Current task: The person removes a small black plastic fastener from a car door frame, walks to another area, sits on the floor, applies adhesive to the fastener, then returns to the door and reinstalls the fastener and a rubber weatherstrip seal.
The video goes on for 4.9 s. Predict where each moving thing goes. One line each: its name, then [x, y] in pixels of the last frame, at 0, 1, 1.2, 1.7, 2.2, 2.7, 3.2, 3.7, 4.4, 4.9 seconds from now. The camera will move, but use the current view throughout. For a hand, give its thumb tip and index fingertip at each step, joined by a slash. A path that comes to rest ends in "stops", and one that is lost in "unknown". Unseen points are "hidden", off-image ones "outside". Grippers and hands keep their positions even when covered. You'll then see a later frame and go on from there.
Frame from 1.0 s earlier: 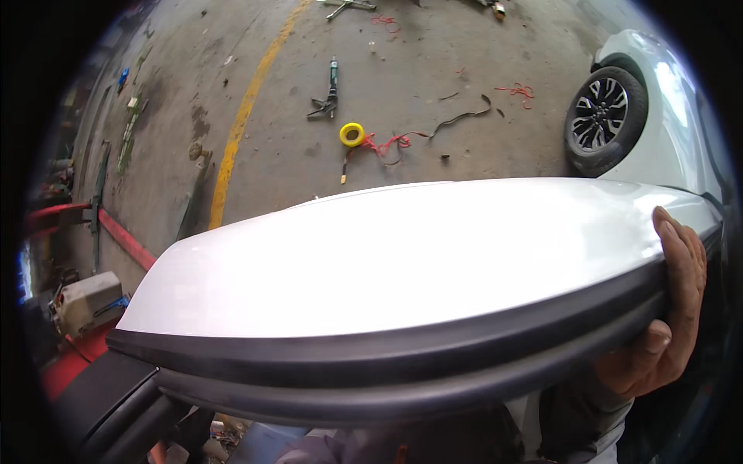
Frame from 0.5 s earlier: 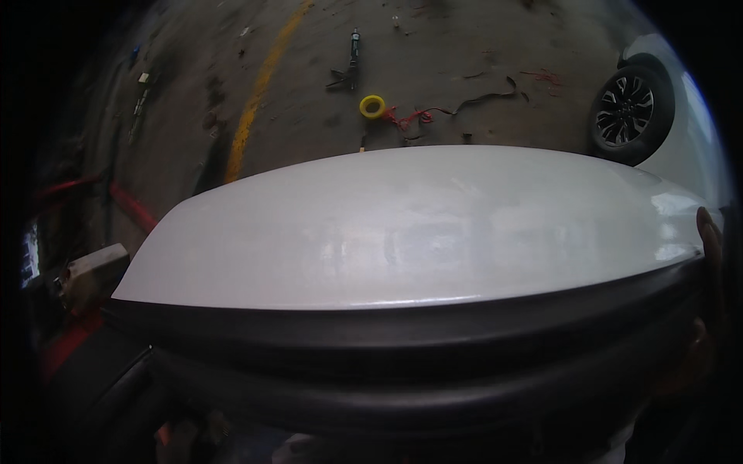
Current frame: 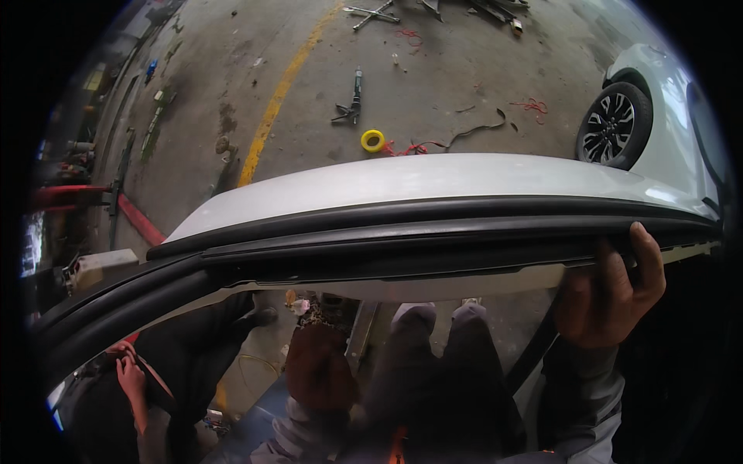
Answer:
left hand: [337, 356]/[331, 336] [367, 364]/[365, 349] [372, 365]/[370, 349] [377, 366]/[374, 350] [372, 371]/[369, 356] [369, 371]/[367, 356] [416, 354]/[409, 327] [466, 268]/[439, 222] [422, 349]/[419, 337] [427, 403]/[413, 394]
right hand: [588, 280]/[619, 229] [619, 302]/[656, 277] [616, 303]/[651, 273] [607, 296]/[639, 261] [593, 284]/[625, 249] [585, 275]/[617, 241] [583, 247]/[617, 208] [558, 221]/[600, 219] [566, 246]/[596, 209] [554, 189]/[583, 144]

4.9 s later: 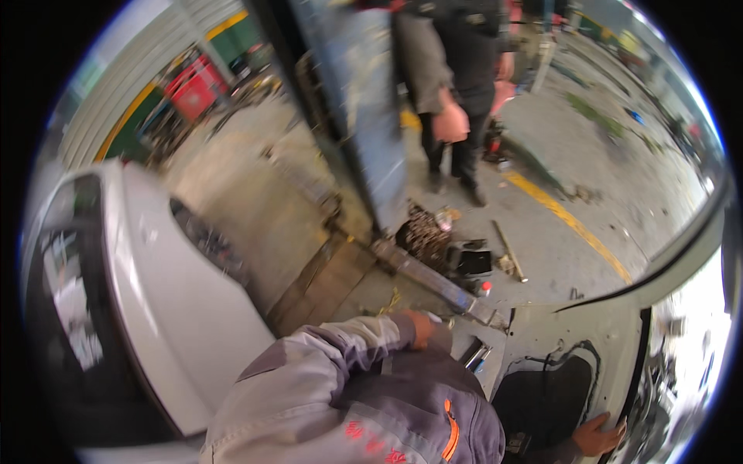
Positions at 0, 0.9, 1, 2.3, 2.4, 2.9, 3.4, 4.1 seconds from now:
left hand: [424, 346]/[428, 333] [332, 309]/[331, 306] [330, 302]/[329, 300] [332, 254]/[329, 254] [332, 245]/[329, 244] [190, 234]/[201, 241] [334, 290]/[336, 283] [277, 294]/[278, 298]
right hand: [616, 411]/[629, 417] [386, 304]/[400, 282] [379, 292]/[393, 268] [662, 405]/[681, 418] unknown

